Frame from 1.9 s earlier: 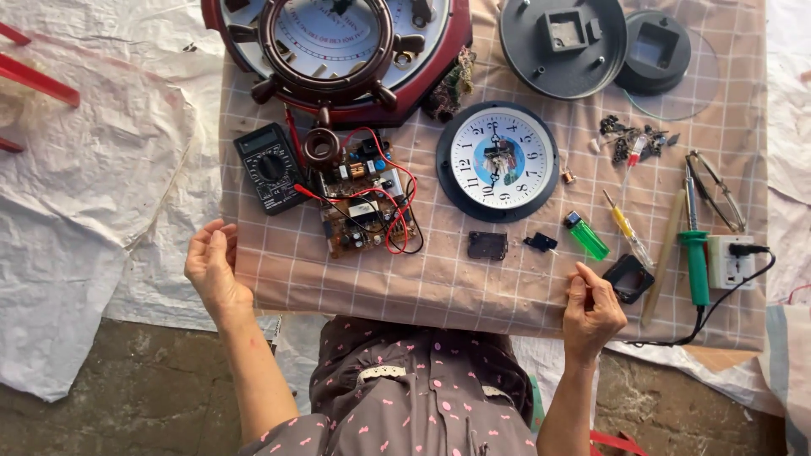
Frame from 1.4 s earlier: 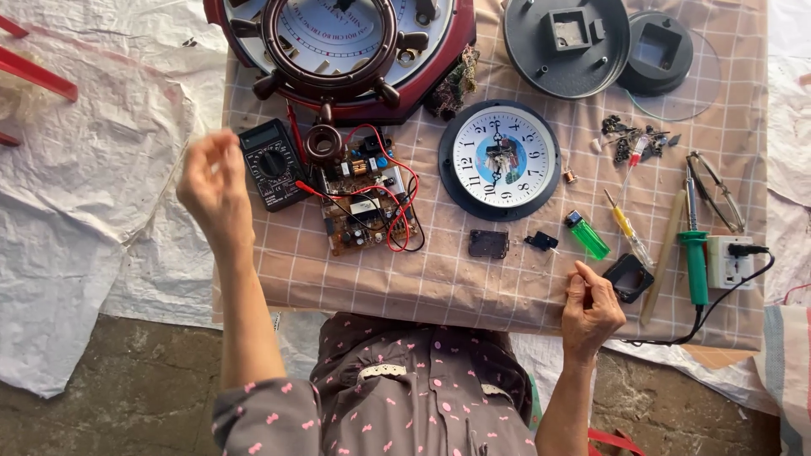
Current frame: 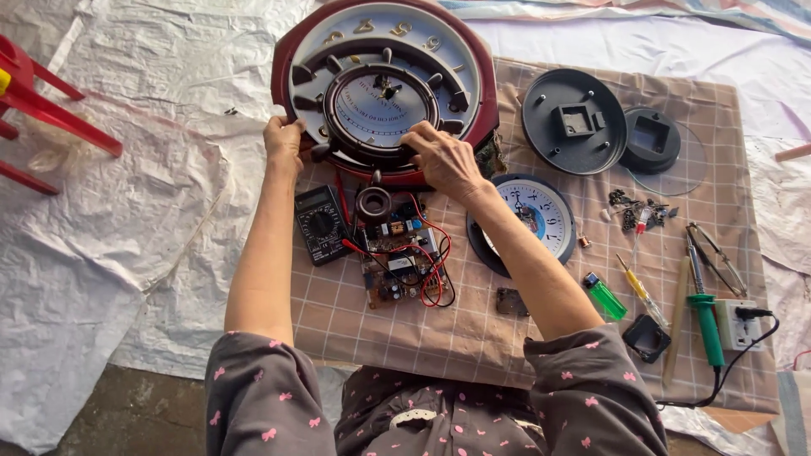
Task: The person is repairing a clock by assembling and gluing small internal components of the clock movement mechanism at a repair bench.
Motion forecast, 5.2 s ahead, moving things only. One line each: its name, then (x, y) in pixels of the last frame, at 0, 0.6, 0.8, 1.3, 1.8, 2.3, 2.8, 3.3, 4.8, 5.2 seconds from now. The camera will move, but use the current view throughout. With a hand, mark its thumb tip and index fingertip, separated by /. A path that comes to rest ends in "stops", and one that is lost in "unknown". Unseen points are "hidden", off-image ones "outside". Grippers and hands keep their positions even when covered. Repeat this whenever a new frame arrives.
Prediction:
large red octagonal wall clock: (384, 89) (379, 93) (381, 85) (360, 57) (311, 76) (377, 82) (382, 97) (398, 155) stops
brown ship-wheel clock frame: (380, 111) (496, 63) (566, 83) (712, 147) (749, 169) (681, 160) (477, 93) (403, 97) (405, 143) (405, 143)
left hand: (298, 121)/(294, 119) (317, 122)/(289, 122) (312, 109)/(287, 107) (258, 75)/(238, 61) (194, 59)/(172, 60) (292, 106)/(274, 95) (306, 119)/(290, 128) (284, 136)/(295, 130) (482, 344)/(485, 337) (483, 341)/(485, 336)
right hand: (415, 160)/(405, 143) (521, 94)/(524, 75) (594, 143)/(597, 126) (713, 245)/(724, 231) (737, 267)/(750, 252) (689, 263)/(696, 239) (485, 144)/(492, 129) (424, 149)/(415, 127) (616, 326)/(613, 325) (608, 318)/(608, 318)

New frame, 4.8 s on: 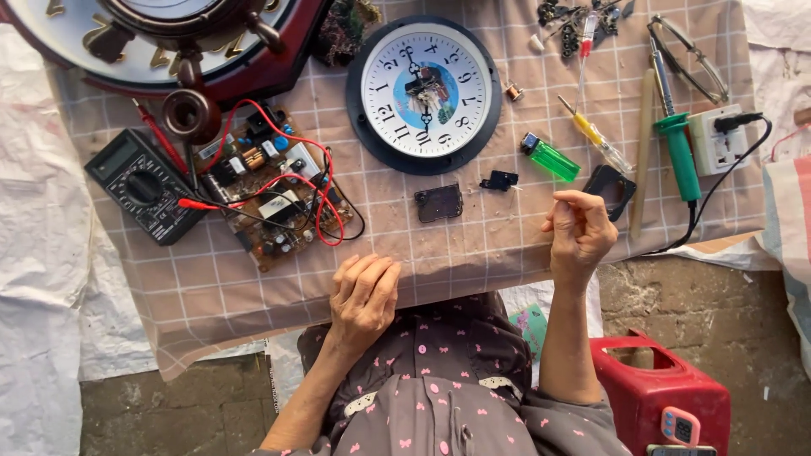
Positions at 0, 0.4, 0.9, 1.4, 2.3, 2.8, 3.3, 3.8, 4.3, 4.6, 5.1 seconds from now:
tiny white plastic gear: hidden hidden (515, 187) (529, 185) (525, 190) (527, 191) (534, 188) hidden hidden hidden hidden
left hand: (398, 275)/(399, 266) (398, 271)/(399, 264) (422, 236)/(417, 214) (431, 219)/(419, 188) (283, 260)/(253, 250) (246, 265)/(233, 266) (419, 229)/(403, 188) (428, 226)/(415, 190) (416, 218)/(404, 182) stops
right hand: (560, 197)/(557, 197) (548, 190)/(548, 190) (518, 187)/(521, 182) (529, 183)/(531, 187) (529, 184)/(533, 192) (531, 186)/(533, 194) (538, 185)/(543, 189) (547, 186)/(545, 182) (533, 185)/(537, 175) stops

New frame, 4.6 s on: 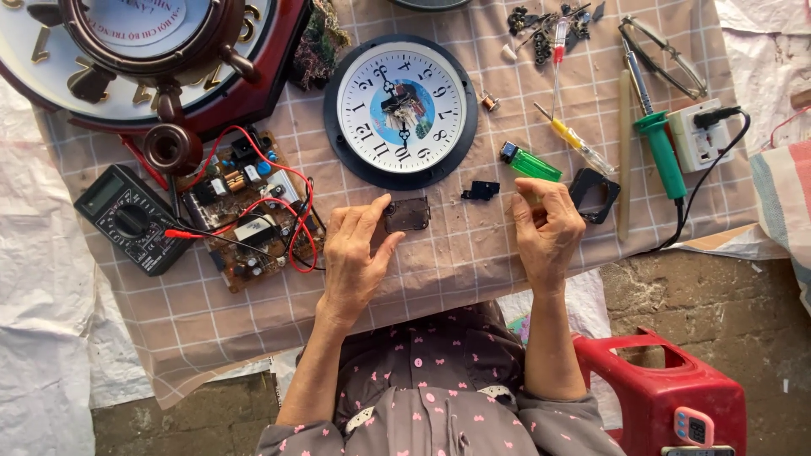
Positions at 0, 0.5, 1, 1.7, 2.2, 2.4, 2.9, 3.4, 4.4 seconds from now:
smoky translucent movement cover: (407, 214) (407, 214) (405, 218) (423, 234) (422, 237) (424, 237) (428, 241) (427, 242) (429, 250)
small black plastic movement part: (480, 190) (480, 190) (478, 192) (436, 242) (433, 242) (433, 243) (439, 243) (436, 248) (435, 258)
left hand: (402, 231)/(387, 197) (403, 234)/(385, 199) (400, 241)/(379, 204) (425, 259)/(405, 217) (423, 263)/(403, 220) (423, 263)/(405, 221) (427, 266)/(407, 221) (426, 267)/(406, 223) (426, 265)/(406, 238)
right hand: (516, 191)/(518, 181) (512, 193)/(515, 179) (476, 201)/(482, 182) (430, 247)/(430, 229) (433, 245)/(430, 224) (435, 247)/(431, 228) (437, 246)/(439, 227) (436, 253)/(437, 234) (445, 254)/(452, 219)

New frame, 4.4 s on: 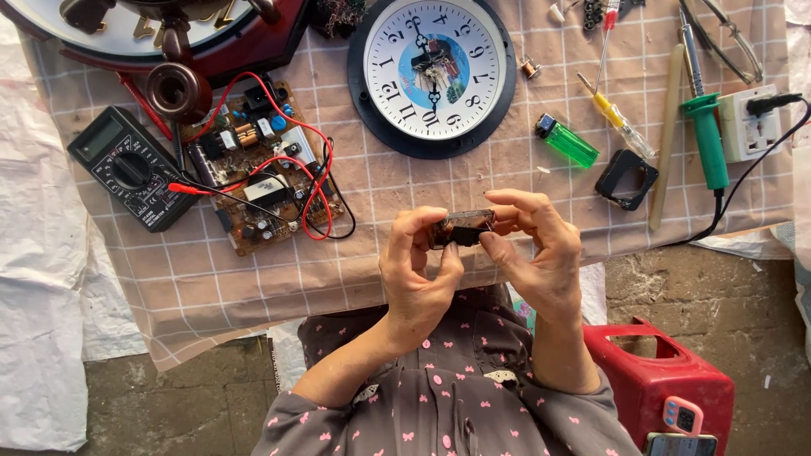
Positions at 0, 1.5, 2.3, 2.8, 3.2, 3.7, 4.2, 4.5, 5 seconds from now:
smoky translucent movement cover: (463, 227) (475, 236) (443, 194) (432, 195) (446, 208) (469, 243) (505, 240) (531, 241) (540, 244)
small black plastic movement part: (465, 236) (470, 252) (462, 199) (473, 169) stops
left hand: (455, 243)/(438, 211) (479, 258)/(448, 219) (449, 216)/(426, 175) (432, 220)/(404, 181) (451, 237)/(424, 191) (468, 274)/(448, 229) (493, 274)/(475, 216) (514, 275)/(498, 216) (518, 273)/(509, 228)
right hand: (478, 232)/(491, 194) (494, 235)/(510, 222) (456, 209)/(466, 185) (549, 160)/(552, 149) (536, 176)/(543, 166) (551, 199)/(566, 191) (570, 318)/(598, 322) (554, 305)/(566, 307) (551, 288)/(566, 296)

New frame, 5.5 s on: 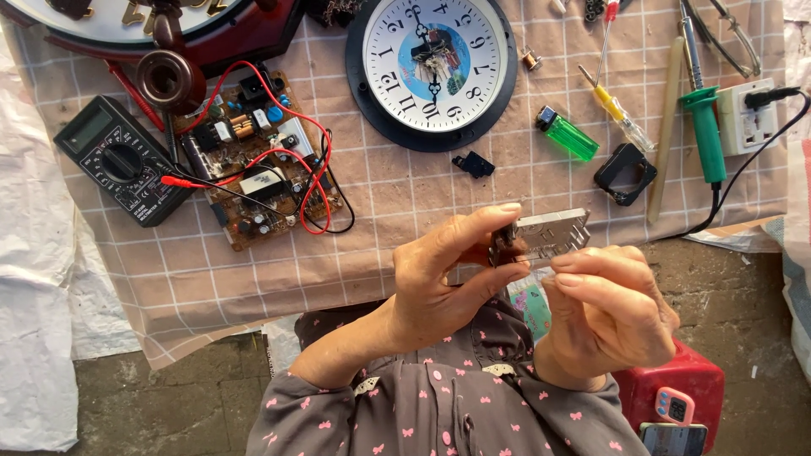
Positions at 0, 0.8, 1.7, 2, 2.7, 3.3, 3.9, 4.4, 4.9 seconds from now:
smoky translucent movement cover: (542, 237) (535, 236) (523, 240) (507, 258) (520, 260) (523, 268) (525, 267) (516, 270) (525, 307)
tiny white plastic gear: hidden hidden (573, 288) (584, 296) (530, 290) (530, 293) (529, 288) (521, 291) (502, 261)
left hand: (522, 274)/(506, 215) (515, 264)/(507, 224) (510, 279)/(496, 208) (495, 294)/(485, 229) (502, 288)/(489, 250) (504, 295)/(493, 256) (497, 285)/(499, 270) (488, 280)/(480, 256) (497, 318)/(494, 316)
right hand: (550, 281)/(570, 287) (552, 282)/(574, 284) (573, 290)/(598, 304) (583, 297)/(611, 307) (530, 307)/(549, 307) (530, 307)/(550, 313) (530, 297)/(546, 301) (526, 298)/(532, 291) (508, 333)/(519, 340)

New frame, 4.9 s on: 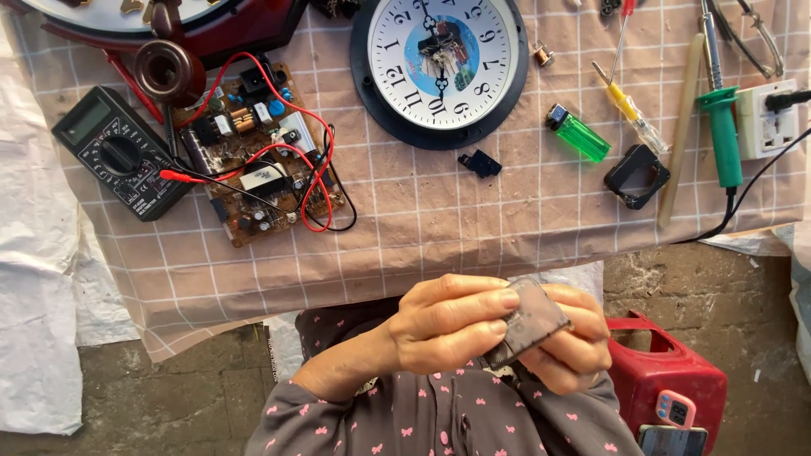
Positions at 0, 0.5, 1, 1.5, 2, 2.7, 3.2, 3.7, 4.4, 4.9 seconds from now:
smoky translucent movement cover: (530, 319) (485, 232) (467, 207) (451, 200) (433, 174) (432, 178) (431, 177) (434, 178) (436, 177) (439, 174)
tiny white plastic gear: (507, 272) (492, 244) (479, 219) (465, 207) hidden hidden hidden hidden (448, 191) (439, 192)
left hand: (500, 329)/(497, 327) (461, 238)/(471, 230) (463, 222)/(451, 187) (451, 213)/(443, 182) (445, 195)/(427, 144) (444, 195)/(432, 153) (443, 195)/(430, 154) (444, 195)/(431, 155) (440, 195)/(424, 160) (429, 188)/(414, 173)
right hand: (511, 340)/(522, 348) (489, 257)/(492, 258) (472, 221)/(493, 214) (459, 209)/(474, 203) (450, 169)/(451, 166) (448, 166)/(451, 164) (445, 170)/(446, 167) (442, 168)/(448, 166) (441, 191)/(448, 181) (439, 193)/(443, 186)

